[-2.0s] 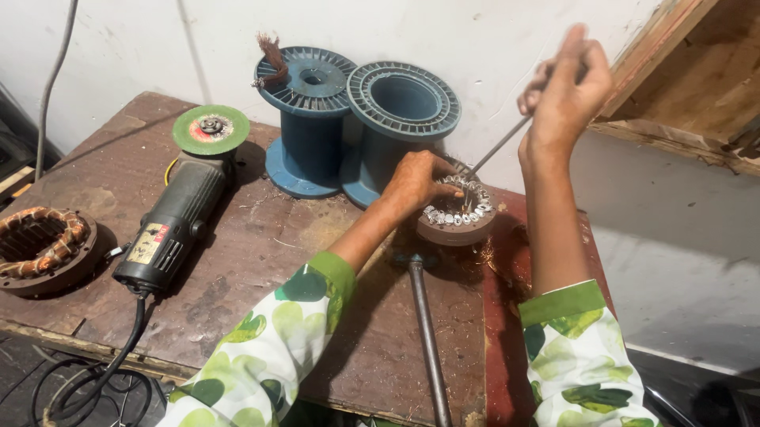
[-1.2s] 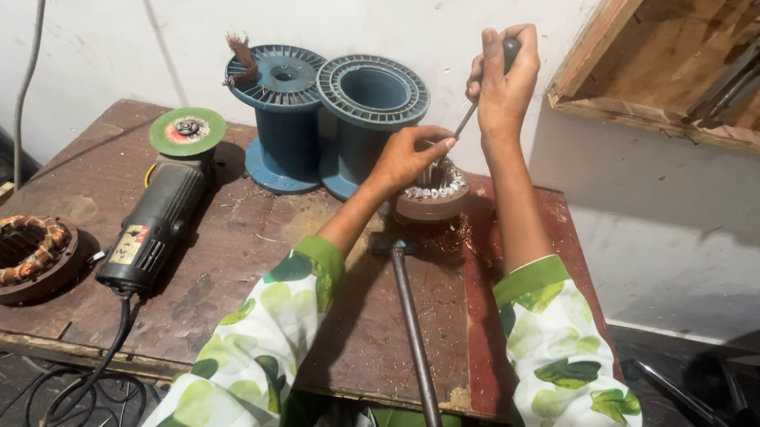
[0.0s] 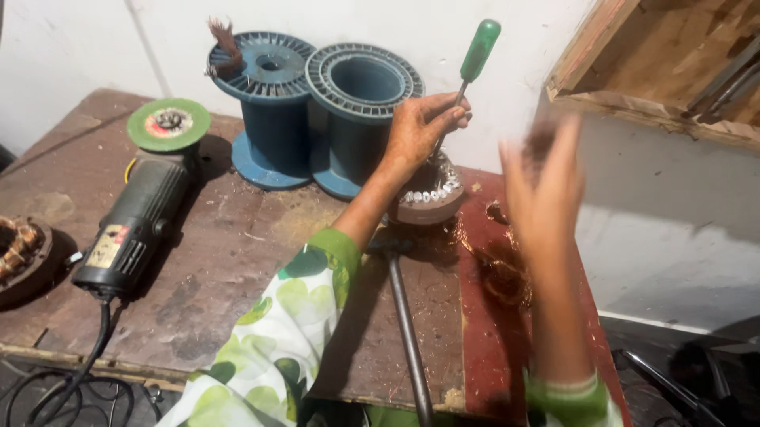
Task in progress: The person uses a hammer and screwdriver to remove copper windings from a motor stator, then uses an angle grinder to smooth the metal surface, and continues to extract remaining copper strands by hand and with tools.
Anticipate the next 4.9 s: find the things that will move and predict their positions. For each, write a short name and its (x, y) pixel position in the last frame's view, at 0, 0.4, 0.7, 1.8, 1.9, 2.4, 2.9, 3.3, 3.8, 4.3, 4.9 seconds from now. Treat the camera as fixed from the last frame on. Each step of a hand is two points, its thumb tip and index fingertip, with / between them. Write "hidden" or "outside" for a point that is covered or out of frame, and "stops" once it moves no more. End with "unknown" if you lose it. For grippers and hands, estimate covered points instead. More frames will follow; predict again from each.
green-handled screwdriver: (461, 93) (459, 91) (457, 90) (458, 90) (457, 89) (456, 95) (458, 101) (458, 106) (458, 114) (458, 111) (455, 120)
metal hammer: (405, 318) (405, 318) (419, 329) (590, 86) (599, 73) (628, 11) (605, 3) (590, 31) outside outside (598, 4)
left hand: (462, 113)/(465, 100) (461, 111)/(465, 101) (461, 110)/(464, 101) (458, 111)/(462, 107) (457, 110)/(460, 108) (459, 112)/(459, 112) (460, 120)/(460, 118) (459, 123)/(459, 122) (461, 129)/(459, 127) (458, 132)/(458, 127) (458, 137)/(456, 132)
right hand: (489, 146)/(517, 132) (391, 310)/(413, 292) (405, 306)/(408, 312) (568, 89)/(592, 47) (574, 81)/(604, 26) (586, 41)/outside (582, 37)/outside (594, 41)/outside (605, 26)/outside (619, 22)/outside (605, 54)/(596, 7)

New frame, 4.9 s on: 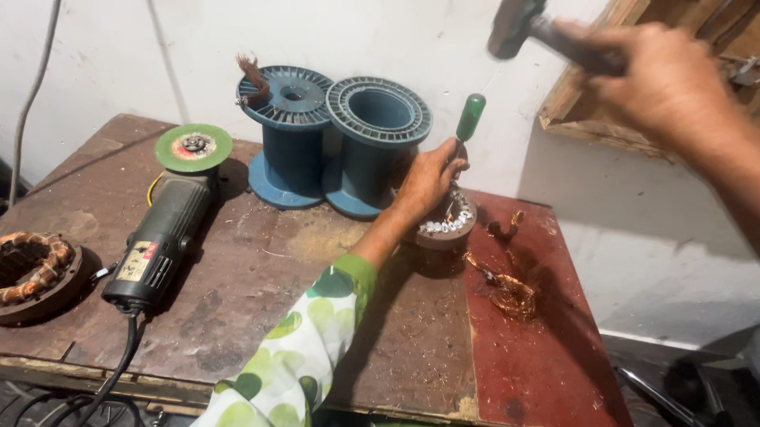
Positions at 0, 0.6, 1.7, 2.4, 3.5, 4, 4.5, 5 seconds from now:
green-handled screwdriver: (460, 145) (460, 146) (462, 151) (446, 155) (355, 286) (355, 290) (378, 294) (379, 315)
metal hammer: (584, 50) (581, 53) (598, 70) (505, 312) (481, 273) stops
motor stator with white slot insulation: (445, 221) (445, 221) (445, 221) (442, 239) (375, 337) (381, 341) (386, 346) (382, 321)
left hand: (462, 160)/(460, 156) (464, 162)/(461, 156) (463, 166)/(465, 156) (451, 166)/(450, 170) (374, 262)/(363, 246) (398, 304)/(368, 257) (400, 324)/(384, 264) (406, 334)/(379, 257)
right hand: (592, 90)/(582, 51) (583, 82)/(560, 43) (589, 116)/(593, 64) (463, 308)/(461, 283) (375, 292)/(354, 269) (360, 269)/(350, 279) (346, 268)/(362, 301) (297, 386)/(318, 396)

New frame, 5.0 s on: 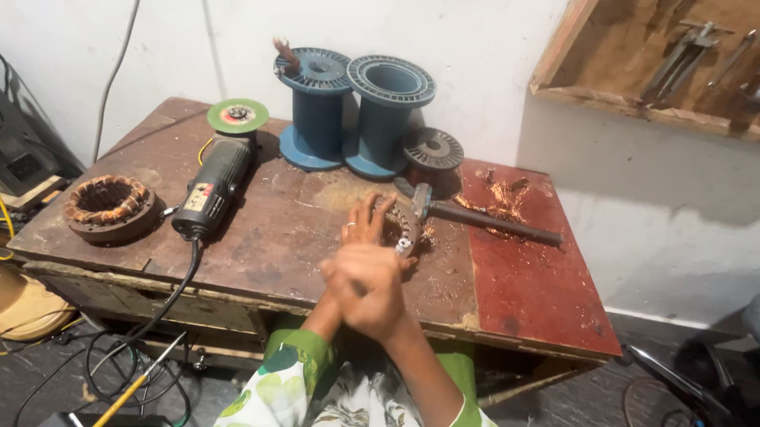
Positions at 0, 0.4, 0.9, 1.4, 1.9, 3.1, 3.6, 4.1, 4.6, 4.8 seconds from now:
green-handled screwdriver: (401, 235) (388, 227) (390, 224) (381, 245) hidden (410, 206) (399, 171) (403, 208) (399, 192) (400, 170)
motor stator with white slot insulation: (395, 232) (398, 232) (400, 235) (403, 231) (402, 244) (371, 199) stops
left hand: (416, 266)/(393, 199) (416, 261)/(386, 190) (400, 246)/(389, 196) (398, 243)/(401, 203) (415, 264)/(400, 201) (385, 171)/(365, 165) (383, 171)/(376, 168) (369, 164)/(365, 160) stops
right hand: (332, 261)/(347, 276) (344, 267)/(358, 279) (357, 264)/(368, 281) (370, 236)/(373, 262) (455, 206)/(434, 241) (407, 239)/(412, 230) (400, 215)/(397, 197) (410, 254)/(415, 245) (406, 239)/(406, 233) (401, 222)/(402, 215)

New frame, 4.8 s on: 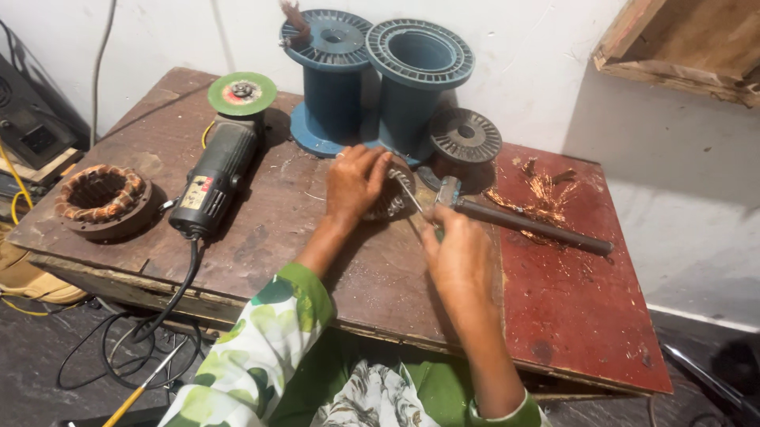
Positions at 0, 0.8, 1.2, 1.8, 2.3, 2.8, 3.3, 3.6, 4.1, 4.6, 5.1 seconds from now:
green-handled screwdriver: (422, 210) (416, 210) (423, 239) (449, 232) (472, 264) stops
motor stator with white slot insulation: (392, 191) (402, 192) (400, 199) (392, 206) (397, 196) (408, 196) (411, 200) (414, 194) (414, 190) (418, 197) (419, 198)
left hand: (386, 157)/(381, 151) (417, 180)/(413, 166) (408, 179)/(402, 169) (394, 187)/(402, 179) (404, 181)/(379, 163) (401, 166)/(396, 170) (399, 155)/(396, 173) (405, 155)/(396, 169) (407, 153)/(394, 181) (414, 153)/(395, 184) (420, 154)/(402, 181)
right hand: (422, 227)/(424, 218) (428, 227)/(432, 213) (426, 265)/(432, 260) (453, 230)/(458, 204) (409, 220)/(418, 200) (413, 237)/(430, 206) (405, 257)/(406, 254) (399, 235)/(417, 214) (395, 234)/(410, 226) (409, 247)/(422, 235) (417, 252)/(425, 244)

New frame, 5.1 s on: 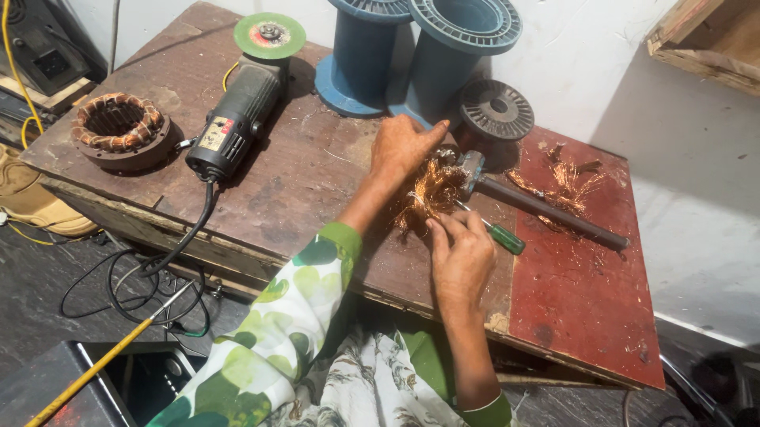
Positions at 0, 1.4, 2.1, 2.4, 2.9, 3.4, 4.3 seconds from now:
motor stator with white slot insulation: (439, 170) (429, 149) (435, 167) (439, 162) (430, 159) (430, 151) (426, 151)
bundle of copper wire: (423, 208) (555, 245) (569, 179) stops
left hand: (448, 124)/(424, 150) (422, 102)/(410, 126) (434, 125)/(418, 140) (441, 124)/(421, 134) (455, 125)/(431, 139) (430, 166)/(418, 157) (439, 147)/(432, 153)
right hand: (432, 223)/(441, 216) (571, 283)/(570, 281) (569, 195)/(584, 186) (470, 186)/(485, 171) (395, 203)/(436, 160) (438, 177)/(448, 159) (434, 187)/(443, 174)

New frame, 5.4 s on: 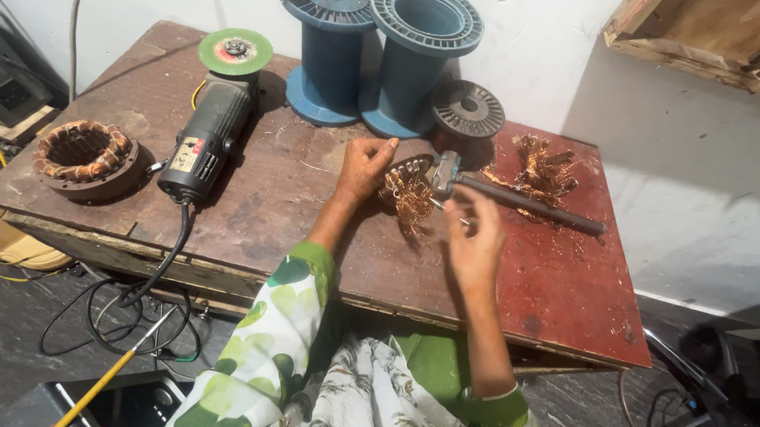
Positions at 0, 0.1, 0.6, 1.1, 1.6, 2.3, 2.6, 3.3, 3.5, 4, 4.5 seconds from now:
motor stator with white slot insulation: (406, 171) (404, 164) (397, 161) (406, 163) (407, 162) (404, 156) (402, 162) (376, 145) (387, 147) (398, 170) (397, 172)
left hand: (394, 141)/(387, 168) (390, 140)/(383, 167) (402, 156)/(394, 145) (405, 154)/(401, 149) (405, 145)/(400, 141) (415, 153)/(403, 129) (413, 161)/(405, 142) (364, 120)/(357, 125) (378, 126)/(365, 120) (402, 162)/(391, 150) (399, 163)/(389, 152)
right hand: (444, 202)/(450, 188) (453, 186)/(454, 178) (417, 175)/(411, 176) (417, 207)/(413, 203) (467, 238)/(468, 239) (421, 179)/(415, 178) (439, 182)/(433, 182) (501, 237)/(498, 251) (577, 255)/(567, 267) outside/(759, 227) (530, 187)/(534, 188)

